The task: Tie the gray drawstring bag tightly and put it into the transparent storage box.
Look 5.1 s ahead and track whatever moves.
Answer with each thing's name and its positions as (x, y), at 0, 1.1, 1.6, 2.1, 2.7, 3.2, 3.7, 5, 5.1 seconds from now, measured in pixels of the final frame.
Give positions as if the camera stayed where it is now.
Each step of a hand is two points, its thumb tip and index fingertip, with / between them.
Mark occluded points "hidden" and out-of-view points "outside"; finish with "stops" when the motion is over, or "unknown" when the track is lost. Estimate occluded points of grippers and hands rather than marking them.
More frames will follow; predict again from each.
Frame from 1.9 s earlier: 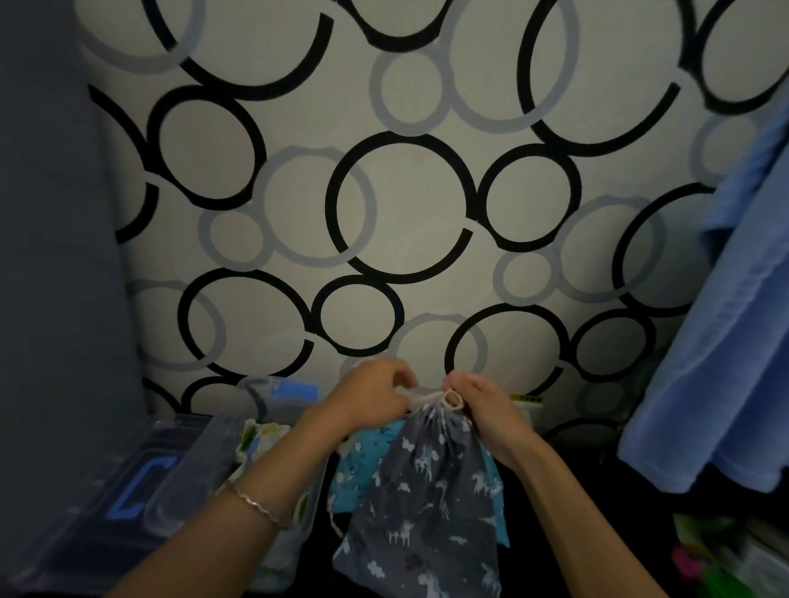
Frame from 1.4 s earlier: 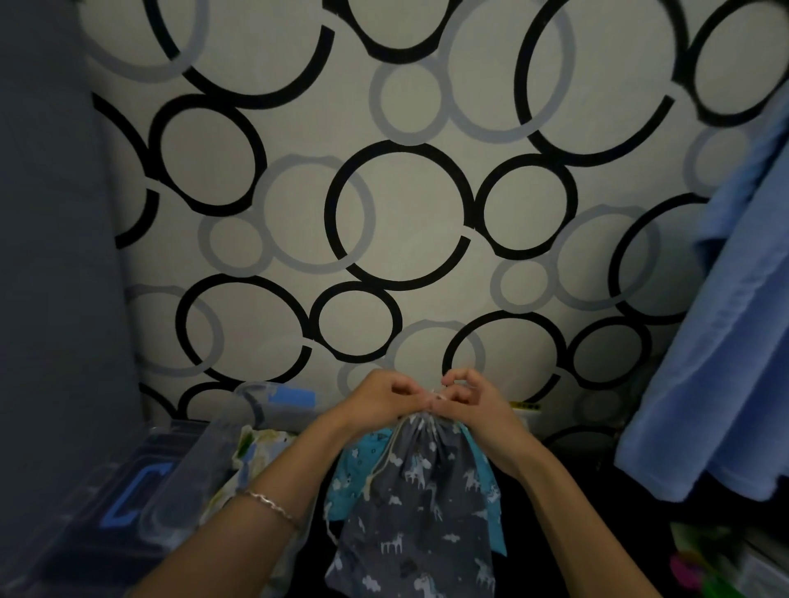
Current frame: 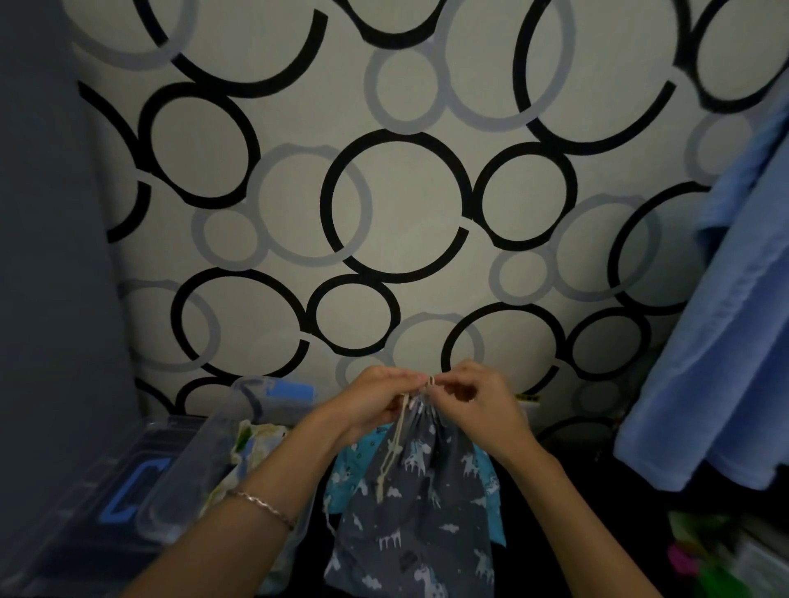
gray patterned drawstring bag: (417, 503) (417, 509) (415, 515) (413, 518) (413, 520) (411, 521) (408, 514) stops
left hand: (428, 380)/(437, 392) (421, 385)/(426, 394) (439, 412)/(433, 379) (440, 414)/(418, 364) (443, 405)/(427, 366) (446, 403)/(430, 364) (437, 392)/(422, 358) (431, 408)/(418, 375) (431, 409)/(415, 375)
right hand: (427, 387)/(425, 384) (441, 415)/(448, 430) (431, 405)/(439, 437) (426, 432)/(440, 451) (423, 422)/(444, 447) (423, 431)/(434, 449) (426, 413)/(436, 420) (441, 419)/(446, 420) (442, 414)/(444, 412)

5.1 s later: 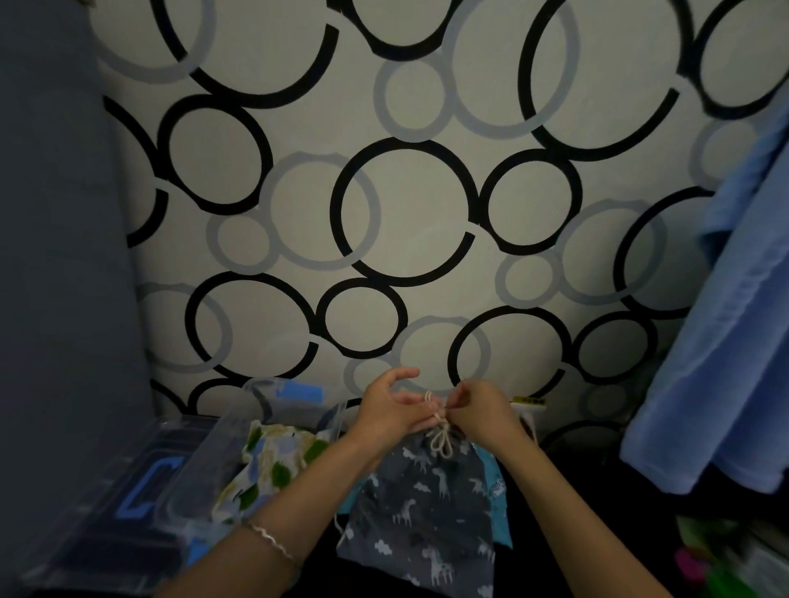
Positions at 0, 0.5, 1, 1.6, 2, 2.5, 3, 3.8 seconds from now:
gray patterned drawstring bag: (422, 510) (421, 503) (420, 510) (420, 514) (420, 513) (421, 511) (421, 515) (385, 360)
left hand: (439, 409)/(423, 377) (438, 385)/(435, 348) (445, 406)/(424, 359) (441, 416)/(436, 424) (434, 402)/(440, 421) (432, 400)/(435, 409) (432, 448)/(432, 442) (304, 340)/(358, 432)
right hand: (449, 415)/(451, 413) (433, 394)/(439, 386) (439, 409)/(442, 395) (443, 422)/(443, 438) (438, 415)/(449, 411) (442, 409)/(442, 420) (452, 413)/(450, 414) (368, 230)/(349, 228)

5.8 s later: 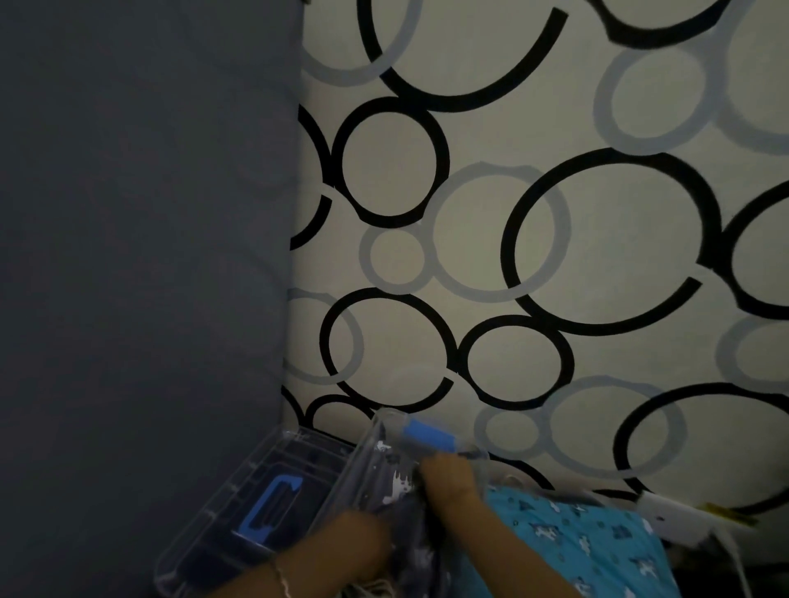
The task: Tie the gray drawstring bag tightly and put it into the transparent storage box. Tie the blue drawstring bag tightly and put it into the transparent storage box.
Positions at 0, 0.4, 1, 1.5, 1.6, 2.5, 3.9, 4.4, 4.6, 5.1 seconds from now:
gray patterned drawstring bag: (404, 508) (392, 503) (428, 549) outside stops
blue patterned drawstring bag: (579, 545) (579, 545) (579, 545) (584, 587) (587, 587) (689, 537) outside outside outside outside
left hand: (400, 554)/(386, 511) (380, 583)/(378, 575) (432, 537)/(426, 527) (508, 522)/(519, 524) (512, 530)/(527, 532) (628, 486)/(621, 486) (412, 386)/(400, 423) (667, 409)/(682, 428) (716, 440)/(729, 440) (657, 557)/(662, 550)
right hand: (433, 477)/(432, 476) (392, 537)/(382, 468) (436, 478)/(431, 430) (460, 585)/(468, 584) (448, 583)/(470, 567) outside outside (700, 485)/(661, 468) (600, 555)/(573, 552) (646, 514)/(640, 542)

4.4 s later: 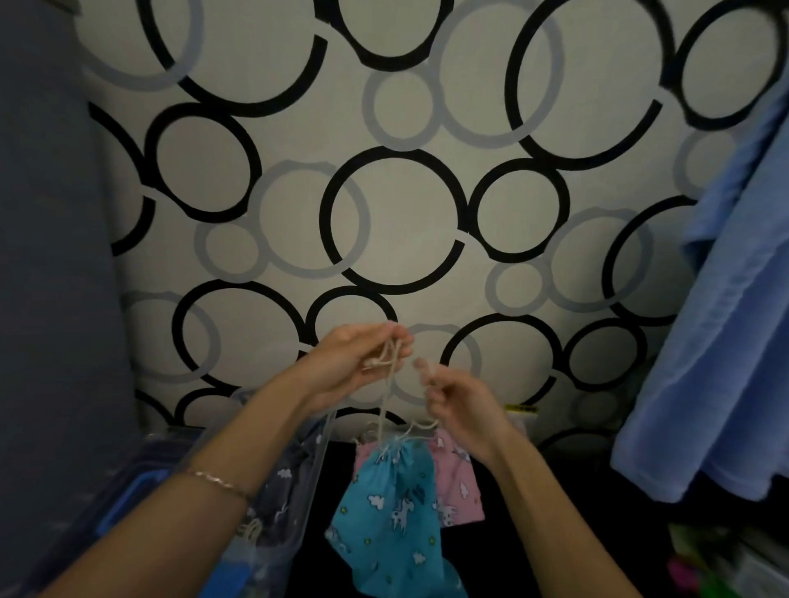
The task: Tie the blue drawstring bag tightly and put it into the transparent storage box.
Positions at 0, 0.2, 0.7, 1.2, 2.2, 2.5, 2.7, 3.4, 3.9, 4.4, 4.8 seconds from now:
blue patterned drawstring bag: (394, 518) (390, 523) (402, 528) (403, 520) (412, 517) (410, 523) (408, 517) (410, 518) (419, 516) (422, 519) (418, 529)
left hand: (393, 327)/(409, 338) (427, 342)/(442, 341) (407, 428)/(415, 424) (366, 389)/(371, 387) (422, 410)/(427, 431) (435, 427)/(426, 448) (427, 416)/(420, 436) (426, 415)/(425, 437) (421, 414)/(430, 425) (408, 419)/(412, 435) (388, 427)/(391, 443)
right hand: (427, 374)/(413, 371) (365, 434)/(355, 440) (404, 403)/(397, 422) (426, 386)/(404, 398) (431, 424)/(419, 403) (436, 426)/(424, 442) (419, 432)/(424, 442) (420, 423)/(413, 421) (448, 380)/(449, 401) (494, 361)/(479, 362) (493, 406)/(481, 412)

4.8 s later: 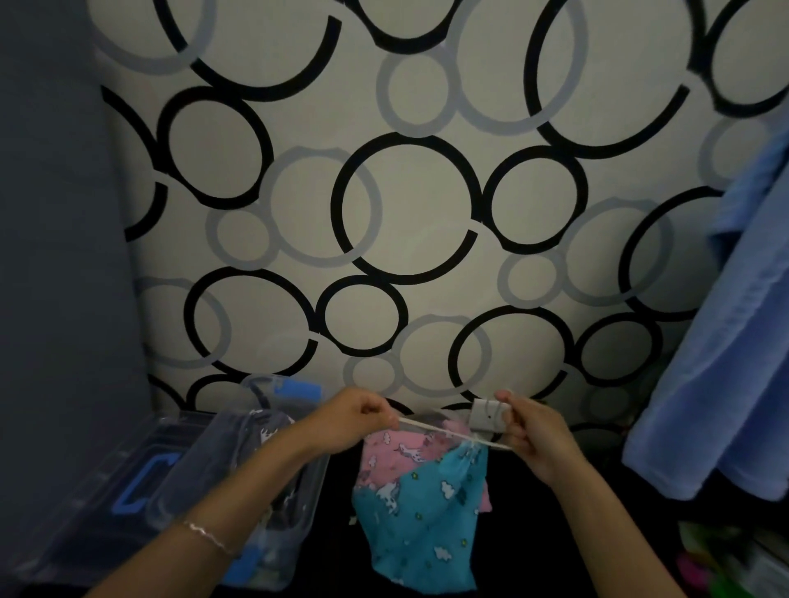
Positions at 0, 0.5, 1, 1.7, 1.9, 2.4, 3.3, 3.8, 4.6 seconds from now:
blue patterned drawstring bag: (425, 518) (407, 519) (409, 516) (407, 508) (412, 507) (416, 510) (416, 511) (418, 510) (418, 525)
left hand: (398, 417)/(401, 433) (432, 386)/(423, 390) (438, 417)/(426, 422) (408, 427)/(418, 413) (443, 419)/(445, 426) (438, 417)/(428, 429) (434, 414)/(437, 425) (432, 412)/(435, 422) (418, 424)/(422, 432)
right hand: (503, 398)/(491, 404) (423, 409)/(434, 443) (431, 403)/(434, 433) (422, 396)/(416, 419) (435, 392)/(434, 414) (433, 408)/(449, 395) (434, 420)/(446, 408) (436, 415)/(430, 421) (450, 426)/(450, 448)

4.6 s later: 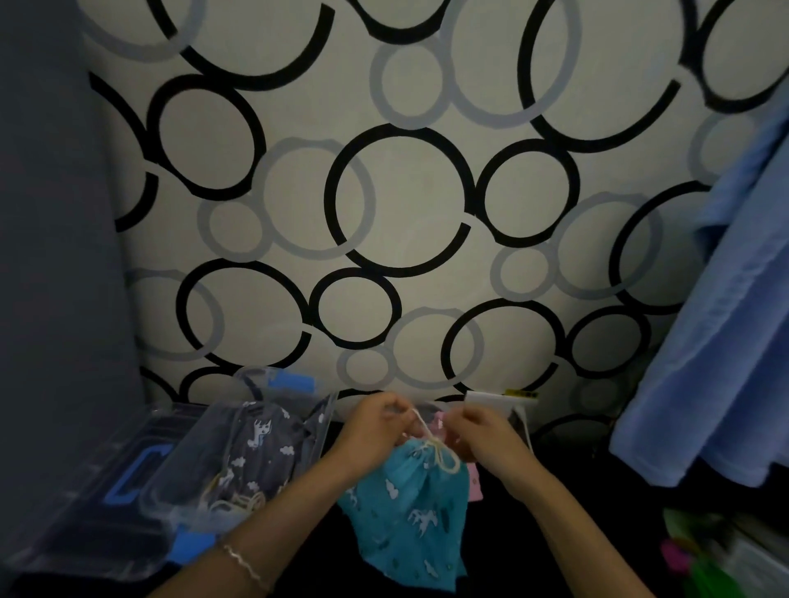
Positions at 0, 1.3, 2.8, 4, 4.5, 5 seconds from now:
blue patterned drawstring bag: (409, 512) (399, 523) (401, 511) (411, 378) (265, 316) (264, 429)
left hand: (410, 414)/(414, 422) (424, 429)/(421, 394) (419, 409)/(425, 424) (372, 375)/(396, 478) (227, 307)/(316, 321) (238, 375)/(268, 403)
right hand: (441, 416)/(442, 438) (416, 441)/(400, 424) (431, 416)/(433, 432) (414, 274)/(408, 278) (293, 289)/(284, 272) (245, 479)/(234, 464)

